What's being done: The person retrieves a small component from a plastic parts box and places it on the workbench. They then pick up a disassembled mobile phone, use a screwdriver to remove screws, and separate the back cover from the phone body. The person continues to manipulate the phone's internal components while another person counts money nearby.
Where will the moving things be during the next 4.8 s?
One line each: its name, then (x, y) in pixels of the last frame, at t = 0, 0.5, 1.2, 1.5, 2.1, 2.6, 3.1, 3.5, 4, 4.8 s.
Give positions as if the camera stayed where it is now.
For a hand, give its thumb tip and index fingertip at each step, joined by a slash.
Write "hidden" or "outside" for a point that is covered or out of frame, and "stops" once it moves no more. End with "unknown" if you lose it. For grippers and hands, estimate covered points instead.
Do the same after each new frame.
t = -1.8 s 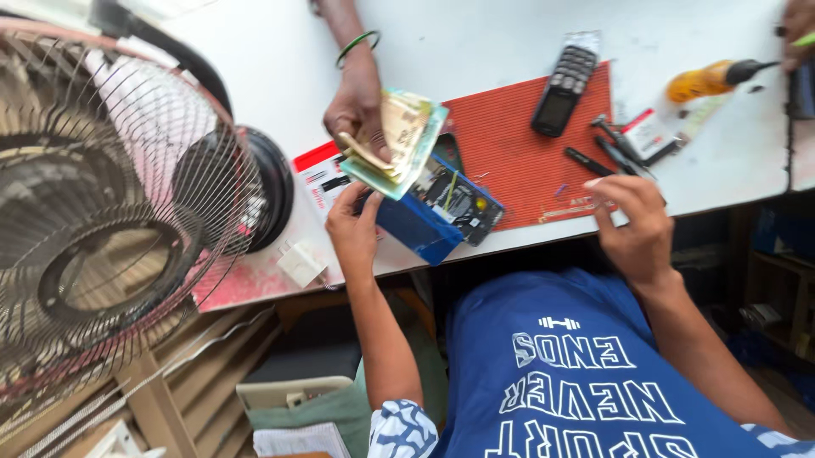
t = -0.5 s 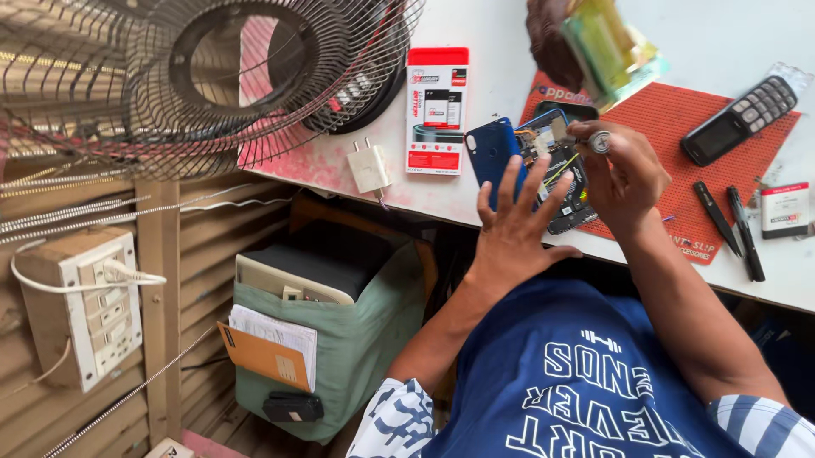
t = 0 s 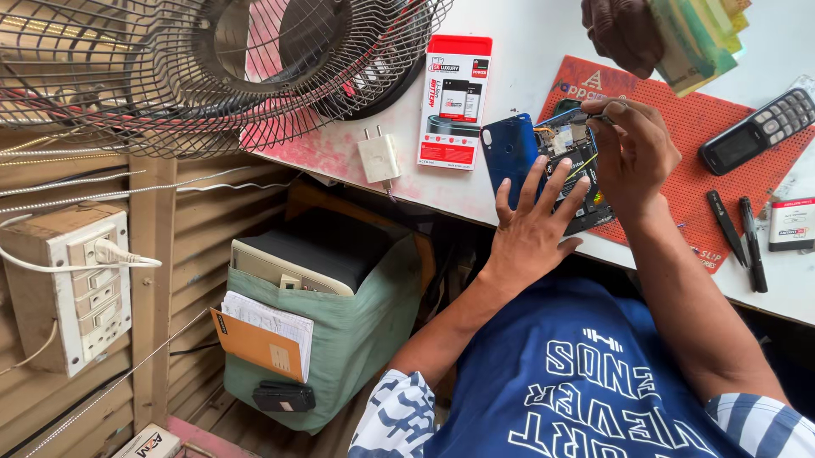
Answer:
blue phone back cover: (512, 158) (512, 157) (509, 155) (527, 178) (528, 211) (528, 210) (529, 209) (529, 209) (529, 209) (497, 142)
small black screwdriver with silver cap: (586, 112) (573, 116) (573, 106) (568, 114) (580, 113) (583, 103) (584, 101) (583, 101) (581, 108) (577, 105)
left hand: (579, 242)/(585, 183) (576, 238)/(585, 182) (579, 237)/(582, 179) (552, 162)/(544, 126) (552, 130)/(554, 115) (557, 127)/(554, 113) (556, 127)/(552, 112) (556, 126)/(552, 111) (555, 126)/(553, 106) (568, 228)/(554, 119)
right hand: (598, 118)/(615, 102) (568, 133)/(601, 119) (576, 118)/(598, 101) (573, 131)/(589, 113) (572, 125)/(593, 107) (611, 102)/(626, 99) (607, 97)/(618, 93) (606, 96)/(615, 94) (573, 114)/(589, 99) (576, 107)/(599, 89)

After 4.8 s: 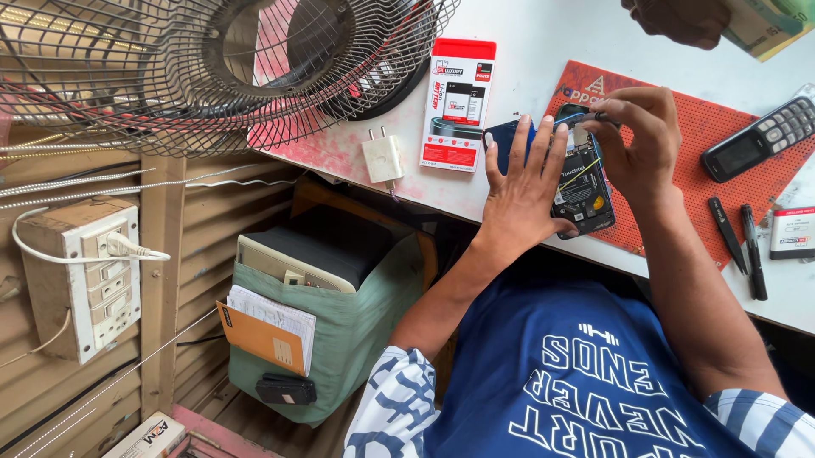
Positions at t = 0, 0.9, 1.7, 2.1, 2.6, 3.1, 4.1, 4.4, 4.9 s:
blue phone back cover: (507, 150) (508, 149) (507, 146) (505, 144) (502, 142) (499, 143) (504, 169) stops
small black screwdriver with silver cap: (587, 117) (579, 120) (585, 115) (582, 113) (576, 112) (581, 111) (652, 126) (684, 142) (704, 152)
left hand: (576, 237)/(564, 130) (574, 236)/(561, 132) (574, 233)/(560, 128) (573, 232)/(558, 127) (573, 233)/(555, 126) (575, 192)/(555, 118) (563, 113)/(566, 105) (561, 115)/(556, 102) (555, 119)/(553, 106)
right hand: (587, 119)/(610, 103) (591, 117)/(600, 109) (591, 110)/(603, 100) (589, 117)/(599, 101) (581, 118)/(593, 102) (587, 120)/(594, 104) (663, 122)/(680, 118) (696, 138)/(719, 136) (719, 150)/(735, 149)

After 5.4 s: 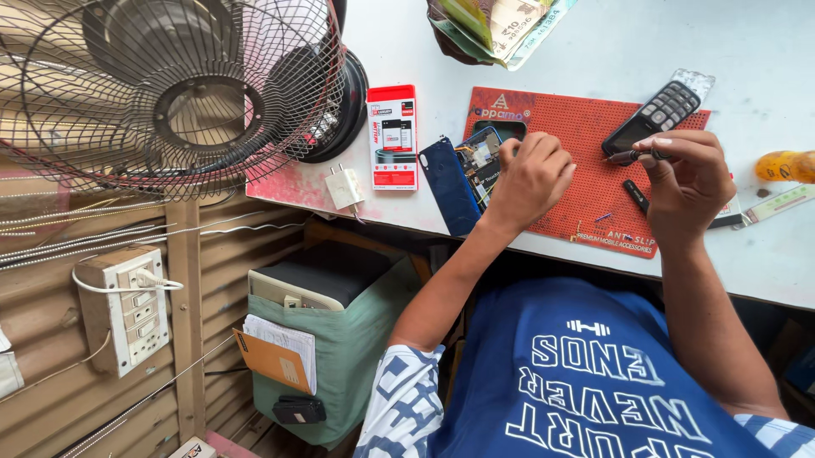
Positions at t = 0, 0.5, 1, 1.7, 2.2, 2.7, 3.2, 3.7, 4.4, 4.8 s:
opened smartphone body with exposed battery: (488, 172) (488, 172) (499, 181) (497, 176) (504, 180) (511, 188) (510, 187) (508, 187) (502, 188) (492, 207)
small black screwdriver with silver cap: (637, 154) (579, 136) (558, 118) (595, 119) (607, 123) (551, 135) (539, 139) (565, 129) (537, 180) (533, 204)
left hand: (573, 168)/(565, 166) (530, 192)/(527, 180) (502, 149)/(496, 146) (570, 181)/(566, 183) (524, 180)/(515, 176) (505, 153)/(500, 144) (505, 154)/(502, 148) (497, 155)/(490, 140) (485, 202)/(428, 177) (466, 207)/(429, 186)
right hand: (644, 152)/(658, 150) (590, 129)/(611, 121) (568, 112)/(585, 101) (613, 113)/(635, 99) (621, 117)/(643, 106) (567, 131)/(595, 117) (551, 140)/(577, 129) (559, 135)/(576, 118) (525, 196)/(530, 170) (518, 218)/(515, 192)

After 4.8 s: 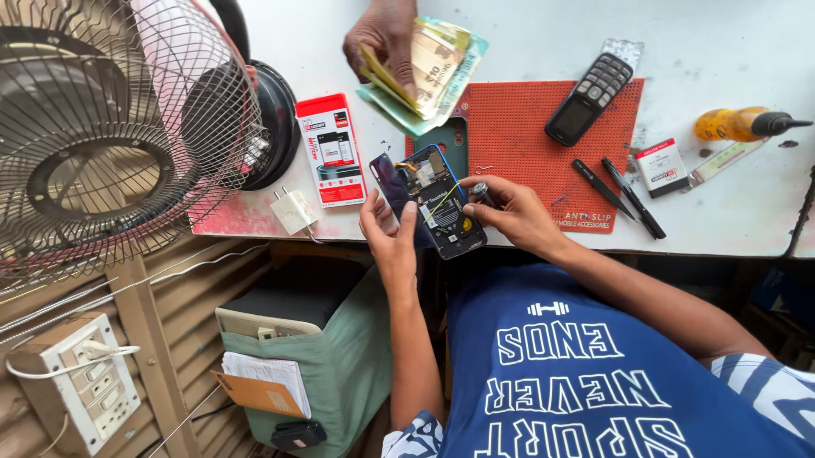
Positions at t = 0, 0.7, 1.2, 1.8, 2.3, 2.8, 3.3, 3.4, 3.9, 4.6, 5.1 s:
opened smartphone body with exposed battery: (443, 201) (443, 191) (503, 162) (543, 151) (537, 154) (536, 157) (514, 179) (514, 178) (514, 178) (511, 173) (503, 174)
blue phone back cover: (393, 193) (407, 194) (435, 155) (463, 131) (459, 134) (428, 147) (399, 160) stops
small black screwdriver with silver cap: (480, 193) (487, 188) (557, 159) (600, 150) (594, 152) (592, 155) (559, 182) (559, 182) (558, 182) (544, 180) (547, 177)
small metal phone bracket: hidden hidden (488, 237) (484, 213) (480, 191) (467, 190) stops
left hand: (415, 207)/(375, 191) (444, 243)/(434, 245) (494, 236)/(488, 229) (508, 172)/(509, 161) (476, 186)/(470, 183) (472, 205)/(430, 188) (461, 199)/(429, 190) (469, 194)/(451, 184) (476, 174)/(464, 168) (464, 188)/(447, 166) (434, 182)/(413, 169)
right hand: (468, 211)/(461, 184) (472, 203)/(464, 177) (539, 176)/(533, 149) (579, 165)/(573, 138) (573, 168)/(570, 140) (570, 171)/(569, 143) (539, 194)/(540, 168) (539, 193)/(540, 168) (538, 193)/(539, 168) (533, 190)/(540, 160) (539, 185)/(543, 153)

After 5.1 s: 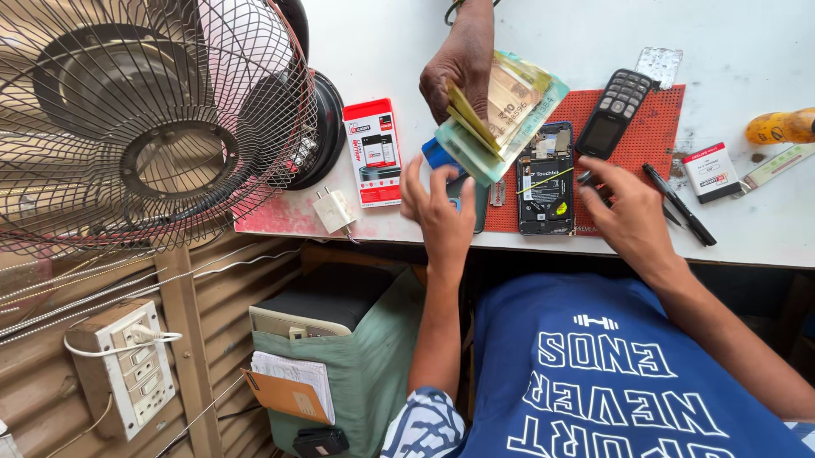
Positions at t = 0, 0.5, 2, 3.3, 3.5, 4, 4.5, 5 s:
opened smartphone body with exposed battery: (545, 178) (545, 178) (550, 164) (533, 166) (535, 162) (537, 163) (545, 159) (541, 158)
blue phone back cover: (442, 155) hidden (562, 198) (560, 210) stops
small black screwdriver with silver cap: (590, 181) (624, 127) (549, 148) (522, 136) (523, 135) (524, 129) (551, 134) (531, 142)
left hand: (475, 185)/(455, 172) (490, 152)/(468, 134) (552, 230)/(532, 172) (514, 156)/(506, 141) (523, 155)/(512, 135) stops
right hand: (582, 189)/(585, 157) (617, 133)/(647, 116) (543, 134)/(544, 127) (520, 148)/(522, 127) (522, 142)/(526, 116) (523, 140)/(532, 118) (565, 130)/(573, 119) (535, 162)/(547, 133)

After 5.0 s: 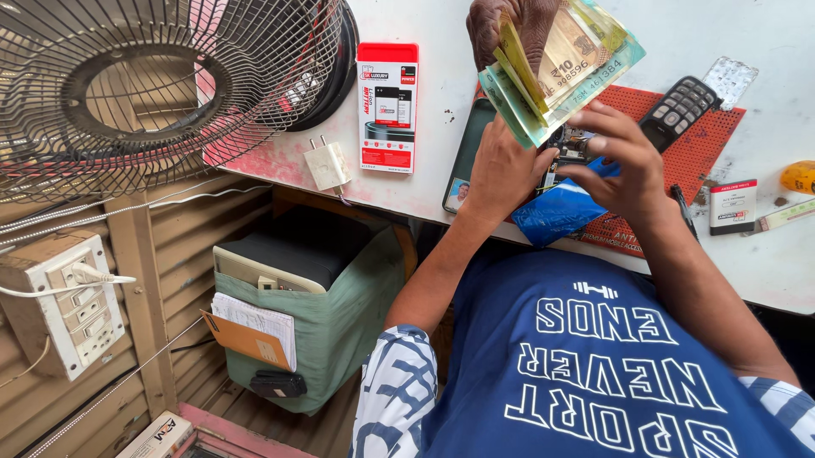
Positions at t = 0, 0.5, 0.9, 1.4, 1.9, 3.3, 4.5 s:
opened smartphone body with exposed battery: (570, 155) (570, 159) (570, 160) (569, 159) (576, 162) (594, 156) (566, 169)
small black screwdriver with silver cap: (576, 144) (569, 143) (571, 156) (573, 153) (583, 154) (663, 132) hidden
left hand: (555, 154)/(547, 122) (555, 154)/(549, 131) (551, 159)/(553, 116) (554, 159)/(555, 116) (567, 154)/(568, 121) (559, 135)/(563, 122) (556, 169)/(550, 147)
right hand: (571, 165)/(600, 140) (576, 164)/(590, 147) (588, 160)/(595, 147) (588, 166)/(596, 153) (583, 164)/(593, 149) (669, 132)/(694, 127) (571, 160)/(583, 128)

